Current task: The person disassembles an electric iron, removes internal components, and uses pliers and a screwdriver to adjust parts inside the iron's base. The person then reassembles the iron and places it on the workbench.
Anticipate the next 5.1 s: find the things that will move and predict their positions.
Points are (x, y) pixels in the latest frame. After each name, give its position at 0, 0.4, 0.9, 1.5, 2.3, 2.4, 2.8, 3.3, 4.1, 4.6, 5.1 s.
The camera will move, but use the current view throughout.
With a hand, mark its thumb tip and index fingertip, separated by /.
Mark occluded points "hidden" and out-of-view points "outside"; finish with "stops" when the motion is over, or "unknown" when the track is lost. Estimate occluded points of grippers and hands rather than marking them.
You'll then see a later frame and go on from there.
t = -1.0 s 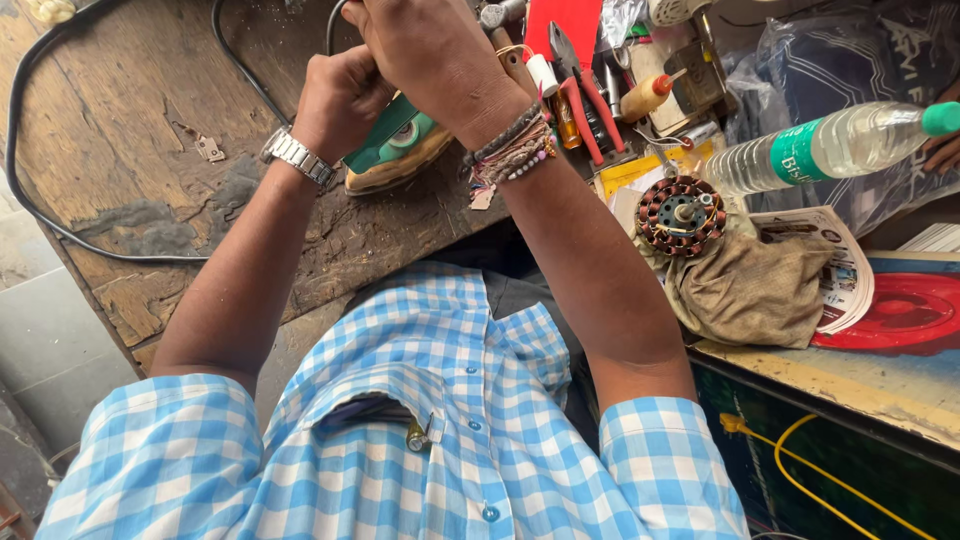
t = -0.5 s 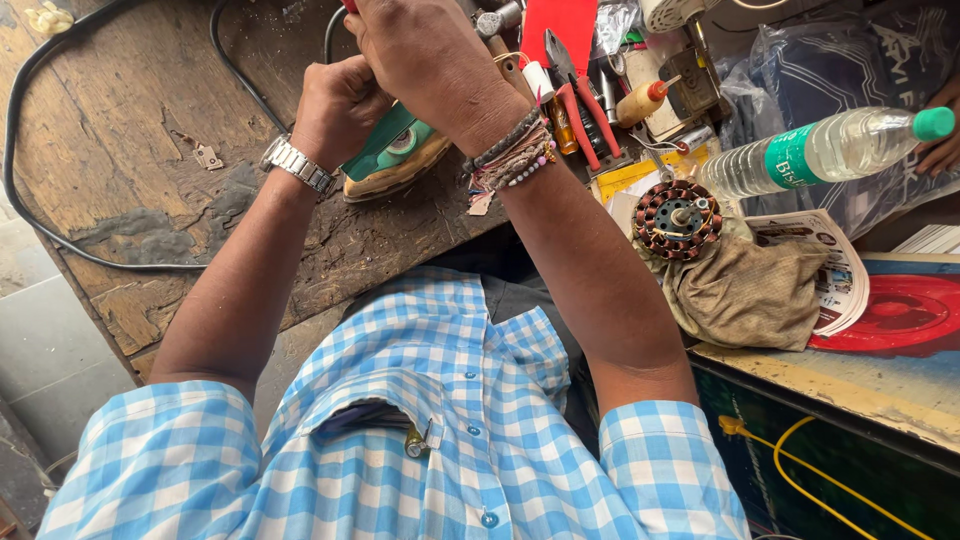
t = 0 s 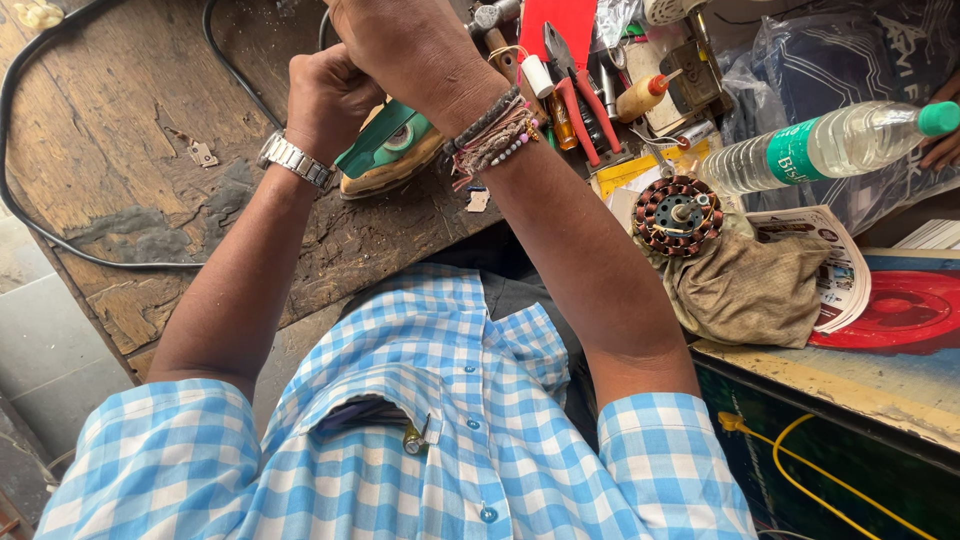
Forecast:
red-handled screwdriver with green cap: hidden hidden hidden outside outside outside outside outside outside (323, 6) (320, 5)
red-handled pliers: (574, 87) (574, 87) (574, 87) (574, 87) (574, 87) (574, 87) (580, 54) outside outside (401, 18) (383, 17)
left hand: (397, 74)/(389, 70) (391, 74)/(384, 62) (381, 15)/outside outside outside outside outside outside outside/(362, 7) outside/(361, 10) outside/(363, 11)
right hand: (337, 17)/(338, 3) (348, 21)/(343, 2) outside (391, 15)/outside (564, 127)/(590, 96) (563, 127)/(589, 98) (573, 100)/(589, 87) (507, 53)/outside (447, 45)/outside (446, 51)/outside (440, 31)/outside

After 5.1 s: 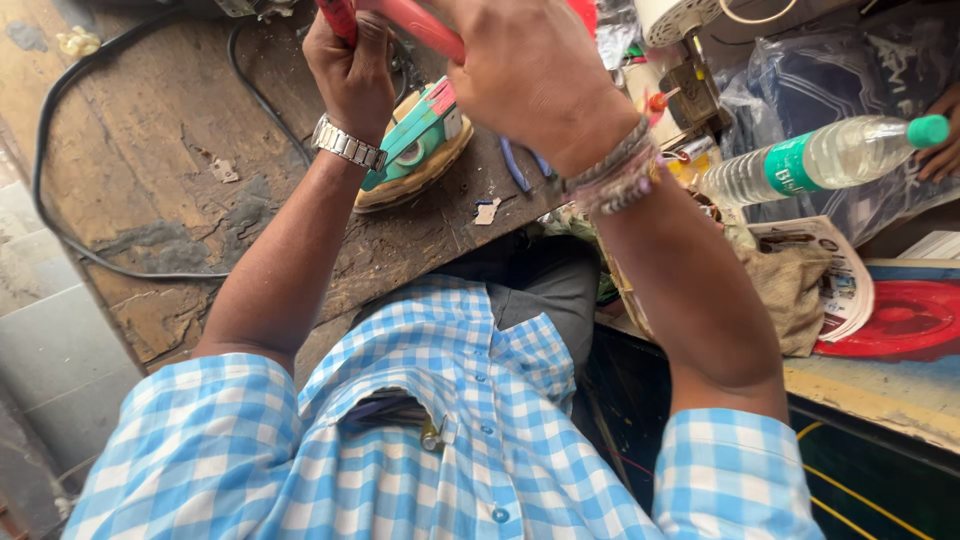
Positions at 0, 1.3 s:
red-handled screwdriver with green cap: (339, 19) (435, 109)
red-handled pliers: (408, 21) (628, 115)
left hand: (370, 7)/(380, 25) (483, 97)/(443, 127)
right hand: (456, 40)/(460, 6) (614, 155)/(639, 73)

